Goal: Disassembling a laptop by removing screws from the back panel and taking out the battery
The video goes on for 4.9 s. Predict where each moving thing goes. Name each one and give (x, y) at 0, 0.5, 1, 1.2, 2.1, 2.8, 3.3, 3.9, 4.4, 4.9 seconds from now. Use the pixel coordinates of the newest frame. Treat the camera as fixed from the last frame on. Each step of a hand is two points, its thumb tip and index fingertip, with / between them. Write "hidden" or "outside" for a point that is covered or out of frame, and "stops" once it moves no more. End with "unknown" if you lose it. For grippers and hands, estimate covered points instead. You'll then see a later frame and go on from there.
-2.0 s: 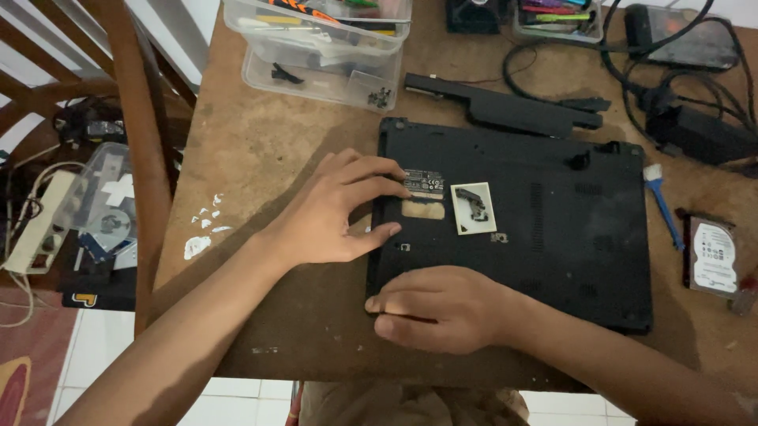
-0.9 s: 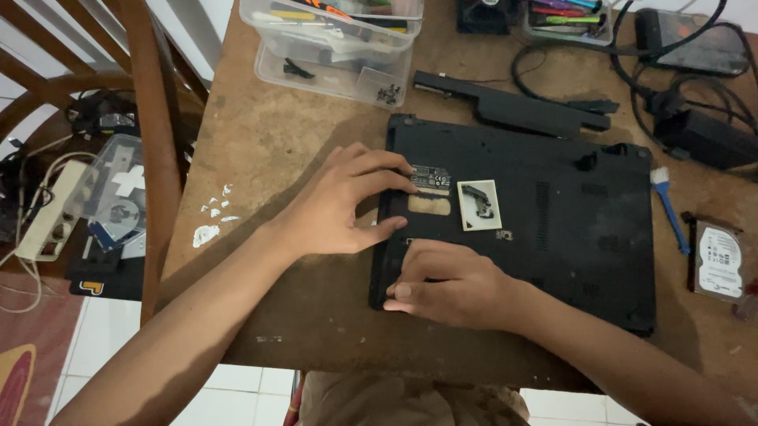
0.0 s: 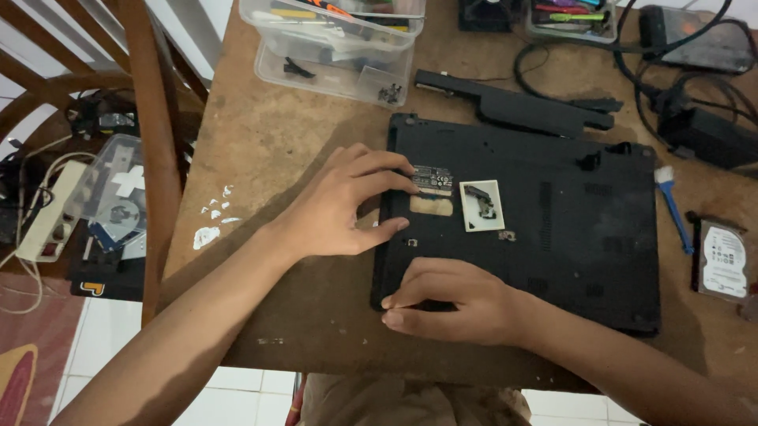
small precision screwdriver: (420, 306) (478, 246) (531, 191) (527, 196) (574, 183) (578, 222) (608, 268) (585, 314) (571, 319) (577, 319)
left hand: (406, 219)/(416, 192) (406, 218)/(413, 191) (426, 225)/(434, 198) (426, 224)/(433, 200) (501, 219)/(497, 197) (513, 222)/(503, 216) (563, 278)/(545, 269) (474, 282)/(474, 277) (448, 268)/(449, 268) (480, 290)/(474, 280)
right hand: (387, 321)/(383, 313) (451, 280)/(453, 273) (517, 207)/(549, 176) (511, 209)/(544, 176) (569, 186)/(627, 164) (561, 235)/(616, 208) (582, 279)/(596, 260) (571, 321)/(574, 297) (564, 332)/(566, 322) (556, 333)/(556, 324)

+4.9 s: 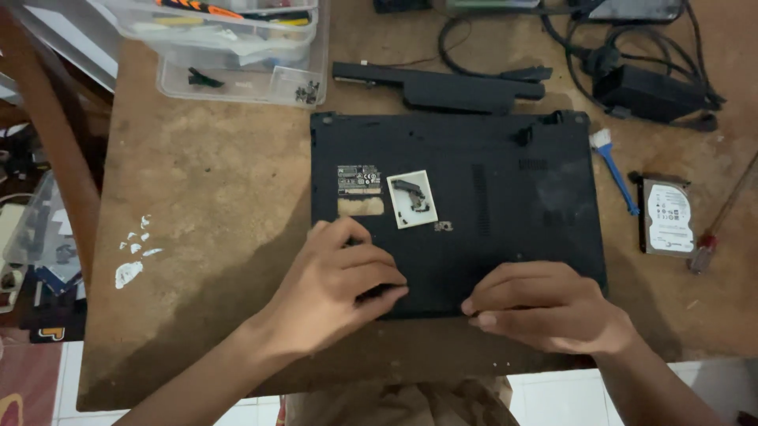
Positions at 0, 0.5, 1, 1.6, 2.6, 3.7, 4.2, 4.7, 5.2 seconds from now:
small precision screwdriver: (503, 310) (507, 316) (510, 320) (526, 317) (533, 308) (604, 282) (588, 297) (597, 306) (596, 309)
left hand: (409, 291)/(401, 282) (433, 303)/(425, 296) (434, 305)/(427, 298) (445, 311)/(443, 306) (467, 317)/(468, 308) (543, 303)/(546, 299) (541, 302)/(538, 295) (497, 320)/(514, 285) (479, 319)/(501, 286)
right hand: (486, 326)/(481, 319) (487, 336)/(477, 329) (485, 338)/(476, 333) (496, 326)/(523, 325) (517, 319)/(572, 307) (577, 305)/(605, 263) (568, 317)/(586, 286) (568, 322)/(590, 290) (570, 327)/(584, 292)

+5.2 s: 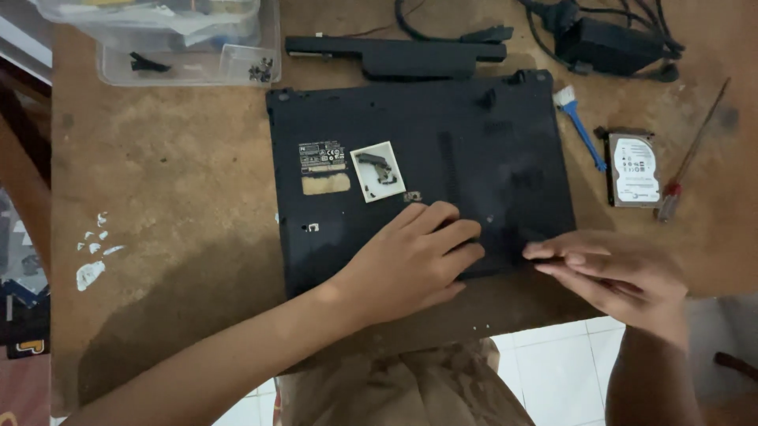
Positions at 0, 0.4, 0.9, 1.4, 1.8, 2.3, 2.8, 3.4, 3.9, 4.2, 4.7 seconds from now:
small precision screwdriver: (568, 264) (575, 271) (573, 272) (565, 265) (566, 268) (562, 262) (553, 245) (552, 245) (547, 243) (556, 241) (559, 239)
left hand: (459, 287)/(477, 252) (462, 288)/(477, 254) (460, 286)/(475, 254) (458, 287)/(473, 253) (459, 288)/(473, 254) (447, 292)/(474, 253) (444, 282)/(470, 244) stops
right hand: (546, 285)/(555, 248) (549, 291)/(559, 240) (540, 283)/(570, 242) (532, 281)/(556, 254) (530, 280)/(570, 246) (533, 278)/(546, 239) (533, 268)/(535, 238) (540, 262)/(543, 256) (538, 264)/(548, 256) (535, 269)/(565, 256) (541, 270)/(559, 259)

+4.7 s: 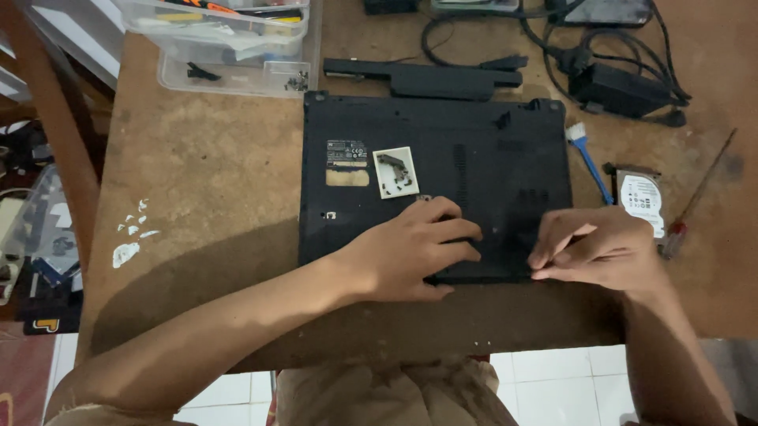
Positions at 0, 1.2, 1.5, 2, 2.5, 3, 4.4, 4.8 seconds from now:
small precision screwdriver: (560, 256) (555, 258) (557, 261) (564, 256) (582, 243) (516, 128) (576, 121) (569, 114)
left hand: (451, 292)/(475, 257) (452, 292)/(476, 256) (451, 295)/(476, 257) (453, 296)/(478, 258) (459, 294)/(479, 256) (425, 215)/(417, 141) (360, 147)/(317, 98) (336, 148)/(291, 98)
right hand: (542, 285)/(559, 274) (540, 281)/(558, 263) (546, 284)/(554, 261) (539, 276)/(554, 271) (556, 262)/(587, 232) (507, 146)/(539, 99) (555, 115)/(563, 137) (526, 127)/(554, 124)

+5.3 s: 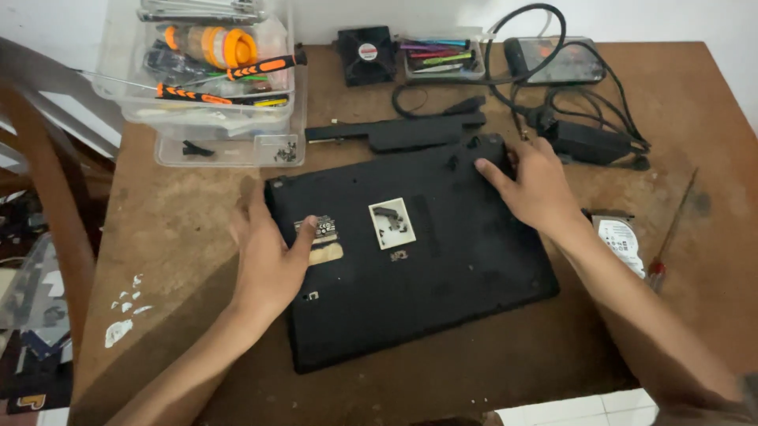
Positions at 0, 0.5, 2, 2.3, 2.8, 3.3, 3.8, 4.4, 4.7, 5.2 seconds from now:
small precision screwdriver: (520, 142) (527, 151) (508, 151) (511, 151) (568, 185) (588, 229) (585, 216) (598, 203) (581, 208) (614, 258)
left hand: (311, 218)/(256, 176) (307, 213)/(259, 169) (361, 225)/(359, 231) (369, 223)/(371, 222) (458, 244)/(463, 228) (476, 233)/(490, 223) (497, 245)/(506, 237) (507, 233)/(519, 227) (510, 240)/(518, 232) (559, 290)/(561, 264)
right hand: (481, 161)/(507, 162) (499, 158)/(513, 153) (509, 149)/(535, 128) (509, 149)/(535, 126) (568, 176)/(619, 162) (584, 220)/(648, 232) (573, 215)/(649, 207) (585, 194)/(665, 197) (564, 209)/(647, 197) (588, 282)/(595, 255)

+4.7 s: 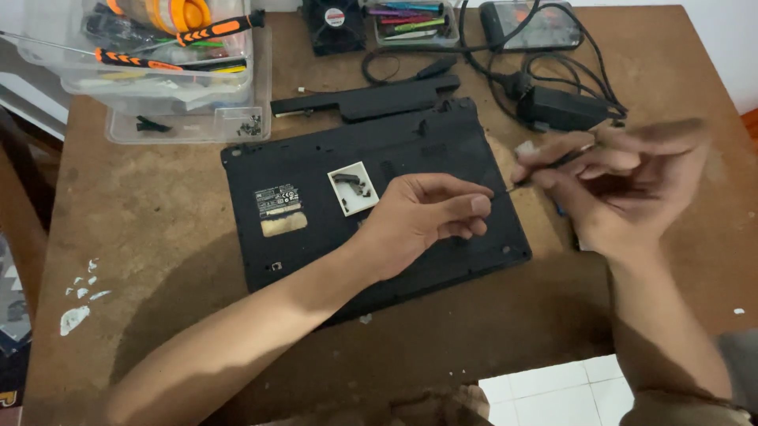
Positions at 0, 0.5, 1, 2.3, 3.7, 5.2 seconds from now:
small precision screwdriver: (551, 166) (586, 220) (577, 228) (551, 241) (563, 243) (560, 242)
left hand: (480, 204)/(490, 198) (534, 258)/(535, 231) (528, 258)/(533, 229) (417, 304)/(419, 253) stops
right hand: (534, 169)/(617, 148) (561, 246)/(568, 217) (560, 252)/(578, 229) (558, 254)/(570, 257) (546, 266)/(571, 234) (541, 257)/(582, 233)

